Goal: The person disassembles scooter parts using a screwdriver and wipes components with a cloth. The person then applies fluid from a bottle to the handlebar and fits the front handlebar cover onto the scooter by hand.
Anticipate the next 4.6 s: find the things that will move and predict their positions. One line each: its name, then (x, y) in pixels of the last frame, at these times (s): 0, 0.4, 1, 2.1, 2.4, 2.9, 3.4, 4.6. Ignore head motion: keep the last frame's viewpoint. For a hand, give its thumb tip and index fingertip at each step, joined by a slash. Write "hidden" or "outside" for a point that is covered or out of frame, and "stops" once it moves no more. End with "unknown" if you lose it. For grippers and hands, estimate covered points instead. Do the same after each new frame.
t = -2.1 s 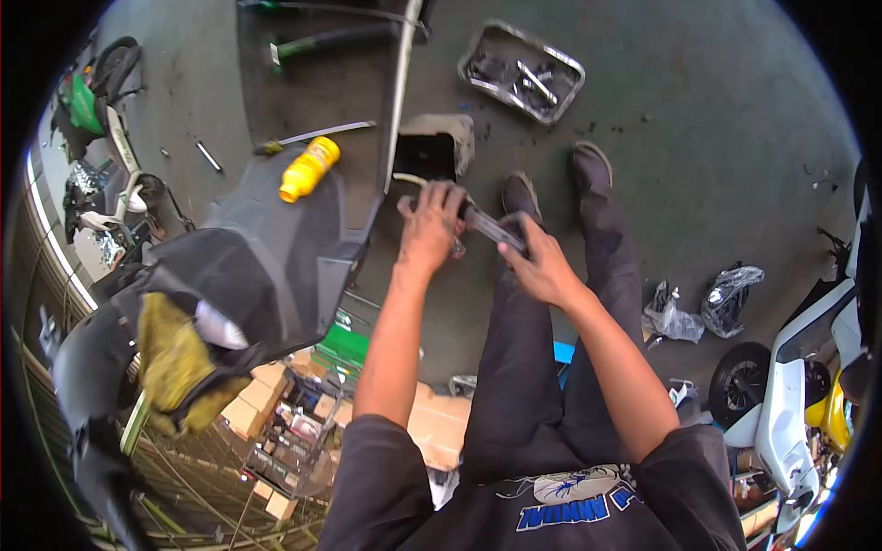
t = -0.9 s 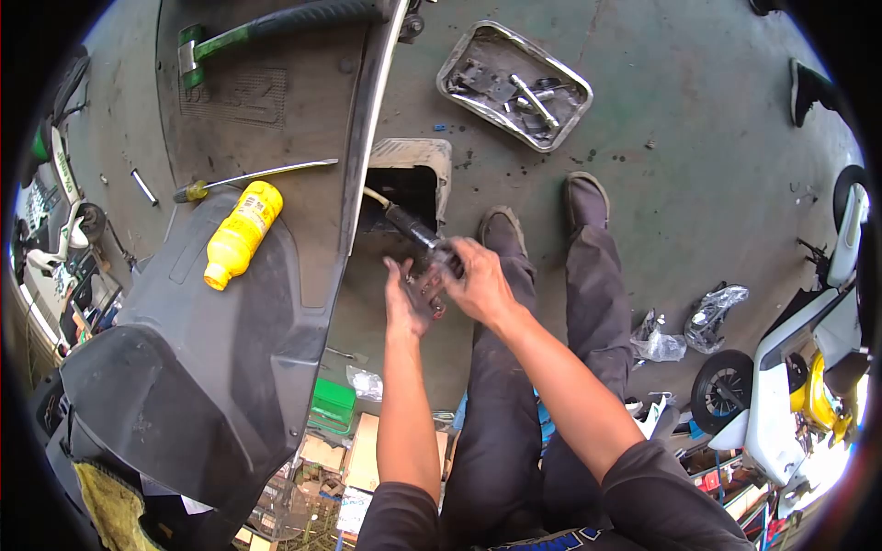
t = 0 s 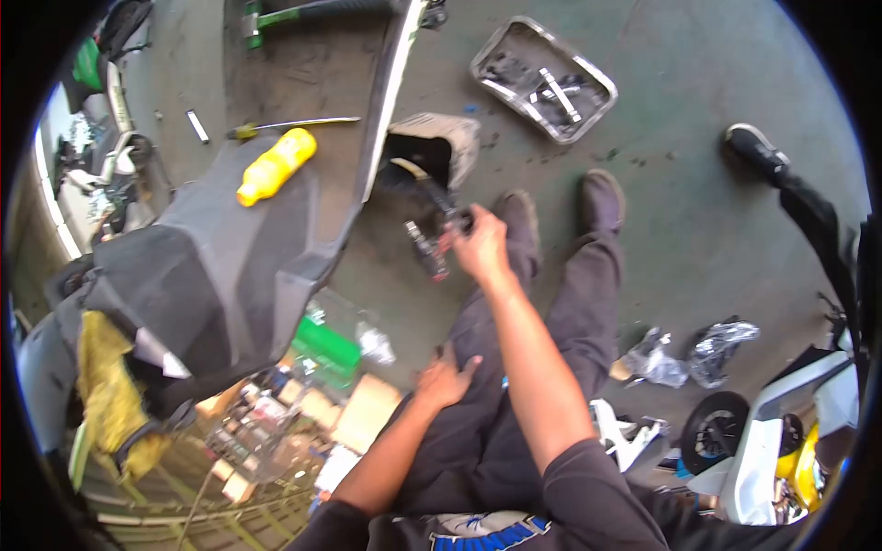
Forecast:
large dark syringe with tube: (442, 201) (434, 183) (488, 193) hidden hidden hidden hidden hidden
left hand: (480, 359)/(443, 341) (497, 361)/(469, 326) (495, 350)/(465, 320) (263, 482)/(261, 433) (160, 448)/(169, 419) (123, 415)/(136, 387) (140, 430)/(122, 406) (346, 413)/(343, 393)
right hand: (451, 225)/(457, 221) (464, 204)/(466, 198) (519, 215)/(520, 204) (692, 380)/(694, 368) (153, 512)/(181, 491) unknown

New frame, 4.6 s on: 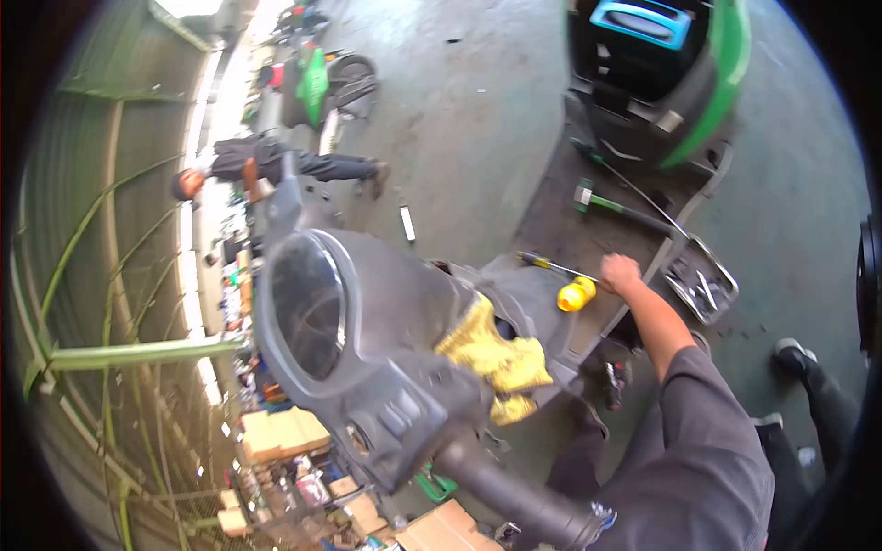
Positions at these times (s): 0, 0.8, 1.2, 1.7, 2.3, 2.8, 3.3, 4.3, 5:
long screwdriver with yellow and black handle: (560, 269) (563, 264) (645, 237) hidden outside outside outside outside (198, 521)
dirty yellow cloth: (493, 355) (493, 355) (493, 355) (493, 355) (482, 374) (479, 384) stops
left hand: (548, 475)/(538, 466) (547, 493)/(542, 486) (539, 473)/(539, 468) (401, 429)/(402, 409) (410, 493)/(385, 454) outside outside outside/(317, 538) outside
right hand: (606, 275)/(608, 273) (598, 280)/(600, 276) (659, 295)/(660, 265) unknown

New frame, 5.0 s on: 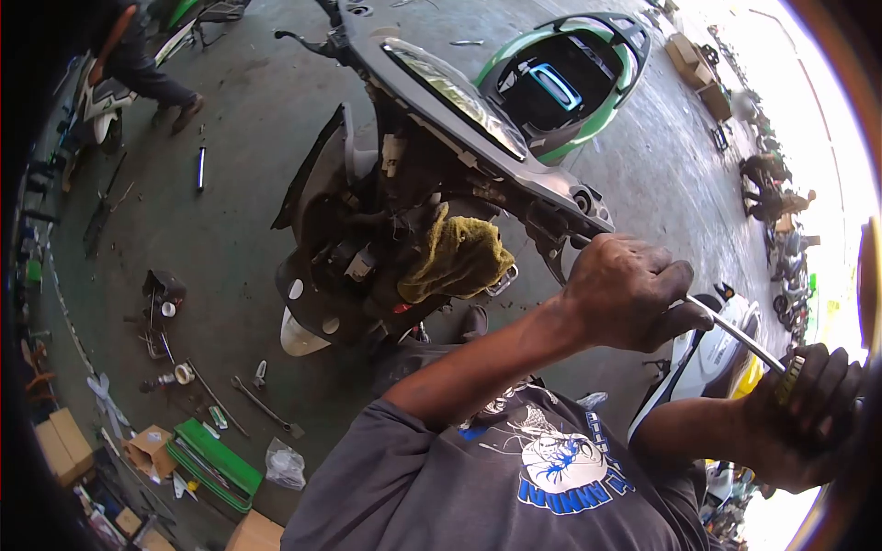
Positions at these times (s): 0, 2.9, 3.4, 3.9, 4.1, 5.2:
long screwdriver with yellow and black handle: (740, 336) (331, 115) (386, 27) (575, 84) (597, 166) (570, 274)
left hand: (702, 329)/(661, 291) (639, 266)/(622, 246) (634, 277)/(628, 272) (644, 275)/(619, 262) (640, 270)/(618, 258) (642, 313)/(634, 282)

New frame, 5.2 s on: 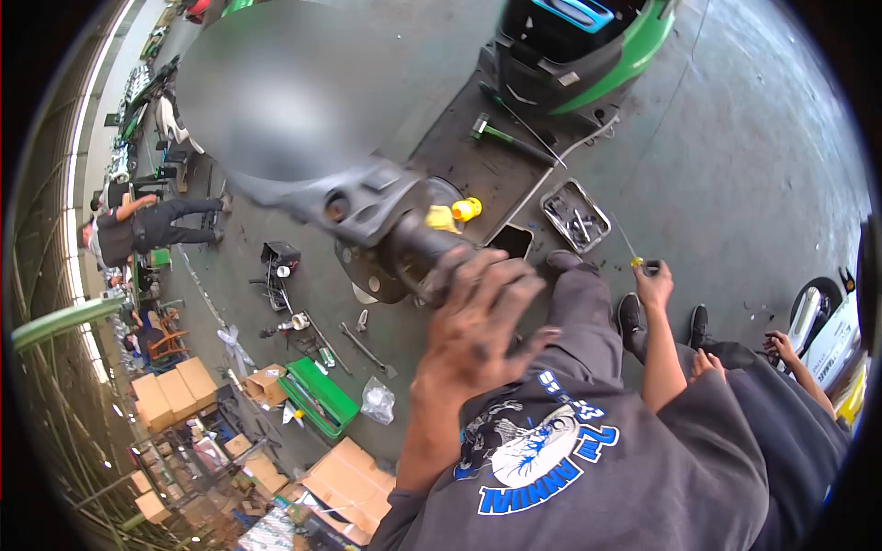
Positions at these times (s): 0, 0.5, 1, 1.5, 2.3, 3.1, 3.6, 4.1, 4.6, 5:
long screwdriver with yellow and black handle: (624, 238) (755, 231) (441, 452) (323, 425) (283, 381) (292, 375) (249, 392) (232, 360) (111, 254) (153, 187)
left hand: (555, 329)/(535, 281) (549, 345)/(548, 290) (370, 456)/(325, 472) (379, 407)/(346, 362) (280, 349)/(306, 291) (269, 333)/(291, 319) (253, 371)/(267, 347) (231, 356)/(243, 322) (129, 205)/(137, 161) (75, 219)/(66, 192)

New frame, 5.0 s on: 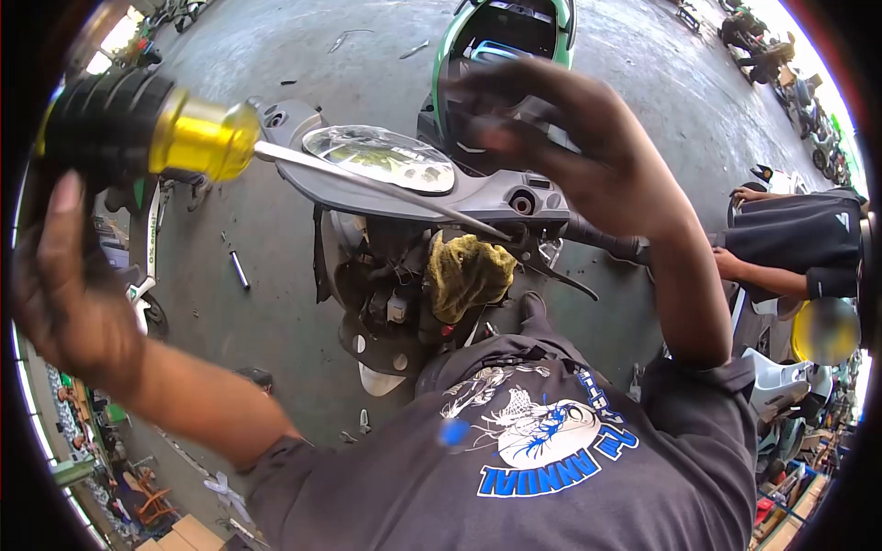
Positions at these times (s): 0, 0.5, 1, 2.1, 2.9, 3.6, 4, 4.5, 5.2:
long screwdriver with yellow and black handle: (296, 158) (304, 267) (312, 262) (313, 251) (308, 231) (324, 253) (597, 313) (782, 511) (635, 263)
left hand: (83, 192)/(75, 134) (181, 306)/(141, 226) (181, 264)/(195, 221) (208, 242)/(216, 215) (202, 220)/(205, 198) (212, 266)/(199, 256) (459, 350)/(447, 322) (753, 454)/(782, 426) (315, 354)/(304, 352)
right hand: (496, 133)/(466, 93) (590, 242)/(580, 214) (588, 239)/(579, 215) (586, 238)/(579, 218) (586, 239)/(577, 218) (586, 238)/(579, 219) (610, 336)/(624, 264) (754, 515)/(796, 471) (623, 307)/(630, 297)

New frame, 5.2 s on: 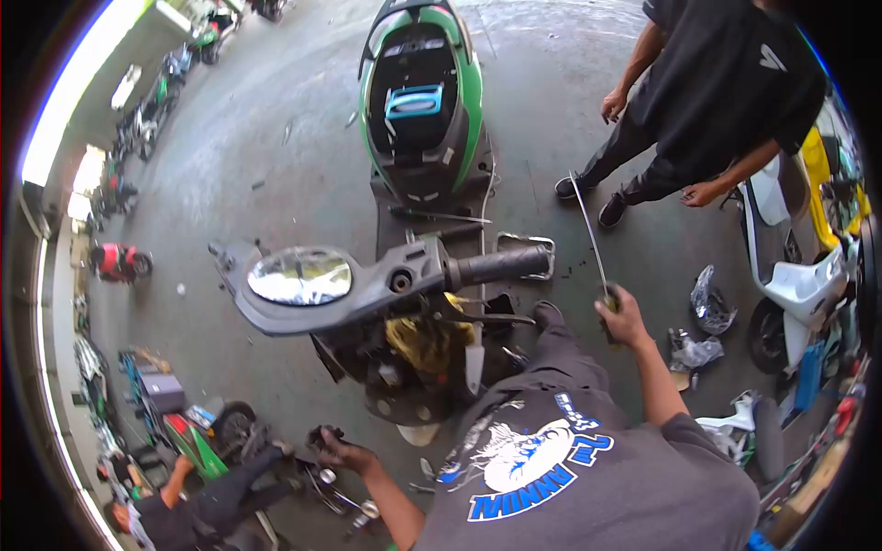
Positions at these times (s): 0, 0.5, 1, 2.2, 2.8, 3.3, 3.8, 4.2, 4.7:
long screwdriver with yellow and black handle: (597, 252) (599, 267) (541, 281) (539, 371) (463, 268) hidden hidden hidden hidden
dirty yellow cloth: (425, 343) (425, 343) (425, 343) (428, 339) (443, 377) (432, 350) (433, 344) (557, 443) (519, 433)
left hand: (324, 432)/(319, 431) (393, 443)/(381, 445) (424, 353)/(401, 350) (397, 344)/(386, 330) (414, 371)/(411, 366) (421, 382)/(405, 363) (468, 402)/(466, 365) (523, 442)/(525, 426) (473, 428)/(472, 410)
right hand: (599, 302)/(603, 288) (601, 297)/(606, 296) (562, 319)/(564, 306) (585, 391)/(575, 371) (487, 291)/(485, 278) (724, 352)/(735, 332) (590, 404)/(598, 382) (554, 444)/(537, 406) (557, 465)/(534, 445)

